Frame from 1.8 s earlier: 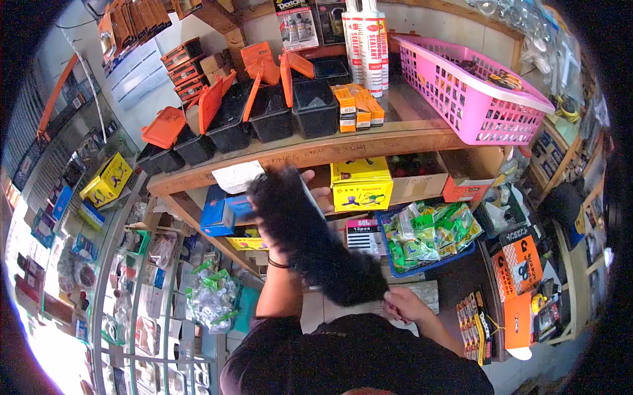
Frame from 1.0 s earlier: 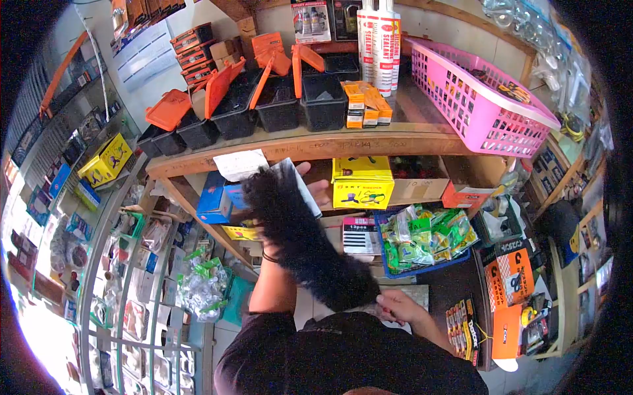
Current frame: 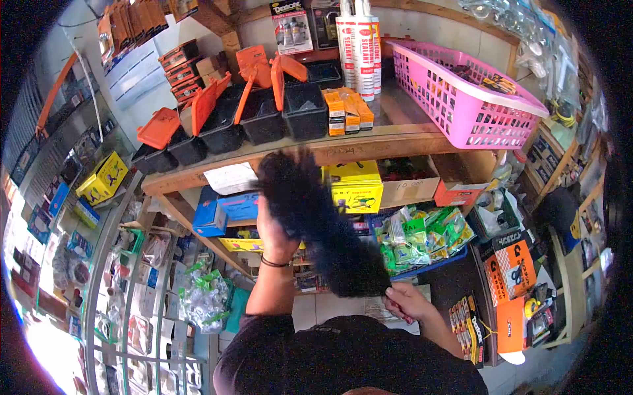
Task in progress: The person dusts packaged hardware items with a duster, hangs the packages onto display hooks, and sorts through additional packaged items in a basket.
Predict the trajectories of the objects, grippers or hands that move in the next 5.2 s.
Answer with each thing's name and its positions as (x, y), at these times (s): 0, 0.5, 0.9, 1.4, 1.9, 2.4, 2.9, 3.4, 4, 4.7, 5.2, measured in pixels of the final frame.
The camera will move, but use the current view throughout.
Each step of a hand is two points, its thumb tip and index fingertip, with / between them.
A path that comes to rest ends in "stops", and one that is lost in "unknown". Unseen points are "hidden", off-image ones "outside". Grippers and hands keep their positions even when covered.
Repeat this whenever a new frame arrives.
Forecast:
black feather duster with pink handle: (328, 237) (425, 148) (413, 104) (432, 108) (429, 98) hidden hidden hidden hidden (475, 122) (475, 122)
orange carded padlock package: (260, 227) (248, 246) (251, 265) (253, 278) (244, 224) (95, 132) (107, 6) outside (118, 18) (158, 1) outside
left hand: (260, 188)/(283, 169) (225, 239)/(244, 222) (227, 258)/(241, 241) (224, 272)/(236, 252) (237, 231)/(221, 207) (138, 122)/(120, 92) outside outside (111, 9)/(112, 8) (76, 44)/(77, 38) (328, 55)/(321, 35)
right hand: (389, 289)/(392, 302) (438, 221)/(435, 204) (426, 140)/(420, 135) (440, 149)/(443, 151) (435, 134)/(438, 133) (194, 134)/(150, 77) (134, 33)/(117, 9) (139, 3)/outside (164, 7)/outside (197, 11)/outside (350, 44)/(342, 30)

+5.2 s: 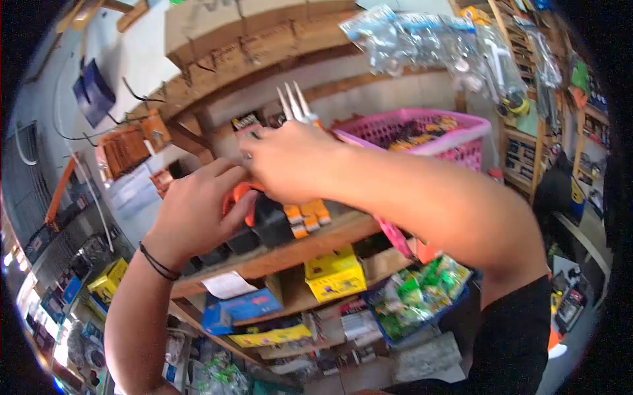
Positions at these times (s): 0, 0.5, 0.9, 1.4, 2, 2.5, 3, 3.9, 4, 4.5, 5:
black feather duster with pink handle: (381, 219) (381, 219) (381, 219) (381, 219) (381, 219) (381, 219) (381, 219) (381, 219) (381, 219) (381, 219) (389, 293)
orange carded padlock package: hidden hidden hidden hidden hidden (401, 139) (392, 141) (393, 114) (394, 113) (325, 331) outside
left hand: (246, 200)/(241, 184) (390, 392)/(411, 358) outside (433, 298)/(436, 274) (395, 128)/(388, 129) (395, 136)/(403, 133) (384, 140)/(383, 137) (377, 102)/(389, 107) (373, 98)/(387, 104) (299, 316)/(320, 304) outside
right hand: (270, 175)/(263, 164) (500, 300)/(495, 287) (481, 360)/(478, 348) (478, 178)/(473, 164) (418, 109)/(420, 111) (417, 133)/(415, 130) (418, 141)/(405, 134) (410, 121)/(387, 99) (416, 115)/(391, 94) (440, 280)/(437, 264) (404, 348)/(396, 348)

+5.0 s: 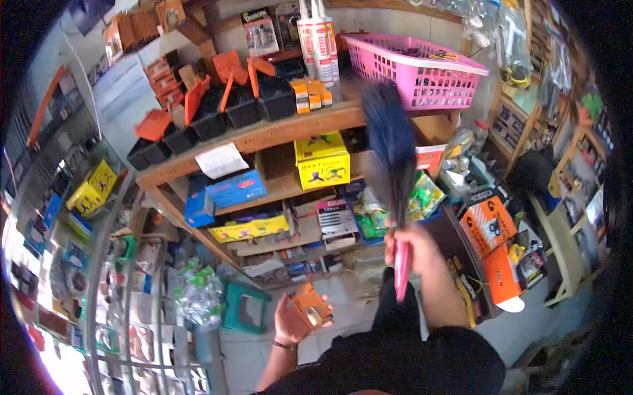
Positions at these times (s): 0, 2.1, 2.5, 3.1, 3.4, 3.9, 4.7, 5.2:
black feather duster with pink handle: (393, 158) (305, 248) (338, 207) (328, 220) (325, 226) (325, 223) (322, 239) (331, 229)
orange carded padlock package: (311, 306) (280, 200) (294, 195) (301, 184) (298, 190) (298, 195) (298, 203) (299, 207)
left hand: (285, 291)/(312, 284) (253, 208)/(280, 189) (276, 192)/(291, 178) (271, 194)/(302, 178) (274, 197)/(297, 182) (271, 205)/(296, 184) (277, 212)/(296, 195) (279, 206)/(300, 187)
right hand: (397, 224)/(388, 224) (346, 265)/(358, 274) (367, 246)/(368, 249) (367, 244)/(367, 247) (365, 243)/(367, 246) (364, 250)/(365, 253) (366, 260)/(373, 263) (371, 257)/(375, 264)

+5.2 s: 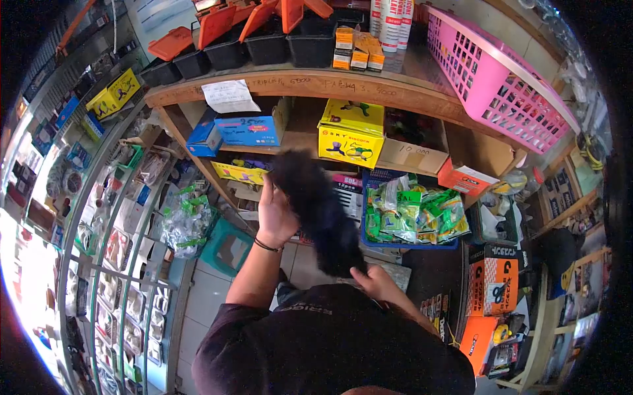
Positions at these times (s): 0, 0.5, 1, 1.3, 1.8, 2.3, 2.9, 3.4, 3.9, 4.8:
black feather duster with pink handle: (321, 219) (335, 209) (325, 212) (344, 198) (323, 209) (317, 215) (326, 219) (330, 214) (321, 223) (327, 226)
orange carded padlock package: (291, 181) (292, 186) (304, 180) (311, 177) (290, 183) (288, 190) (286, 199) (288, 198) hidden hidden
left hand: (266, 172)/(301, 158) (271, 170)/(305, 161) (283, 163)/(317, 157) (285, 164)/(320, 157) (271, 168)/(307, 157) (274, 176)/(303, 164) (264, 181)/(298, 173) (267, 183)/(299, 172) (272, 184)/(302, 175) (283, 176)/(315, 169)
right hand: (353, 269)/(356, 276) (355, 265)/(358, 275) (352, 264)/(353, 264) (356, 252)/(357, 263) (349, 259)/(353, 269) (347, 264)/(355, 275) (347, 272)/(350, 279) (344, 271)/(351, 280) (348, 271)/(354, 281) (356, 275)/(360, 283)

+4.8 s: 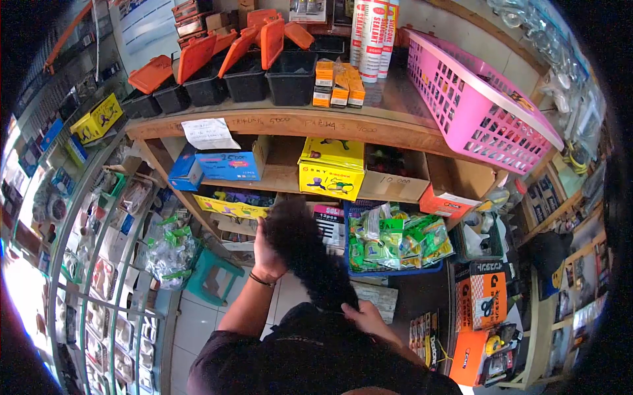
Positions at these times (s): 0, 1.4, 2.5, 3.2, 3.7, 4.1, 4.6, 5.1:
black feather duster with pink handle: (311, 261) (288, 227) (267, 259) (257, 241) (244, 255) (284, 212) (267, 241) (252, 258)
orange carded padlock package: hidden (235, 198) (232, 204) (204, 226) (197, 216) (221, 204) (232, 198) (222, 215)
left hand: (265, 217)/(297, 209) (222, 193)/(246, 180) (210, 206)/(233, 191) (189, 219)/(211, 201) (180, 221)/(198, 199) (201, 198)/(226, 179) (207, 201)/(232, 184) (204, 216)/(222, 202)
right hand: (342, 307)/(347, 313) (311, 269)/(318, 285) (299, 288)/(310, 300) (286, 274)/(298, 287) (280, 266)/(295, 277) (302, 260)/(314, 276) (295, 275)/(308, 290) (281, 286)/(296, 298)

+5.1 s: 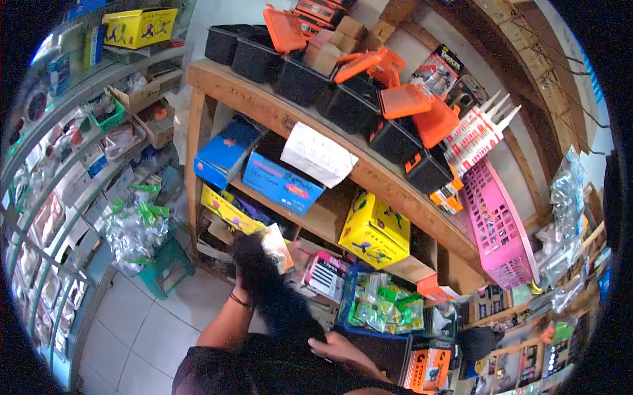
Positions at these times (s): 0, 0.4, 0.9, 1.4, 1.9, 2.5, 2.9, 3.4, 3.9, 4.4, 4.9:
black feather duster with pink handle: (277, 298) (261, 284) (260, 290) (347, 321) (395, 378) (448, 383) (468, 362) (480, 344) (502, 329) (301, 226) (305, 223)
orange carded padlock package: (275, 249) (284, 261) (300, 280) (323, 305) (467, 393) hidden hidden hidden hidden hidden (580, 126)
left hand: (248, 238)/(280, 233) (212, 252)/(237, 239) (194, 257)/(228, 241) (293, 286)/(358, 276) outside/(486, 367) unknown
right hand: (312, 337)/(319, 349) (299, 323)/(313, 337) (302, 327)/(312, 336) (352, 377)/(355, 387) outside outside outside outside outside (359, 381)/(358, 360) (377, 339)/(371, 330)

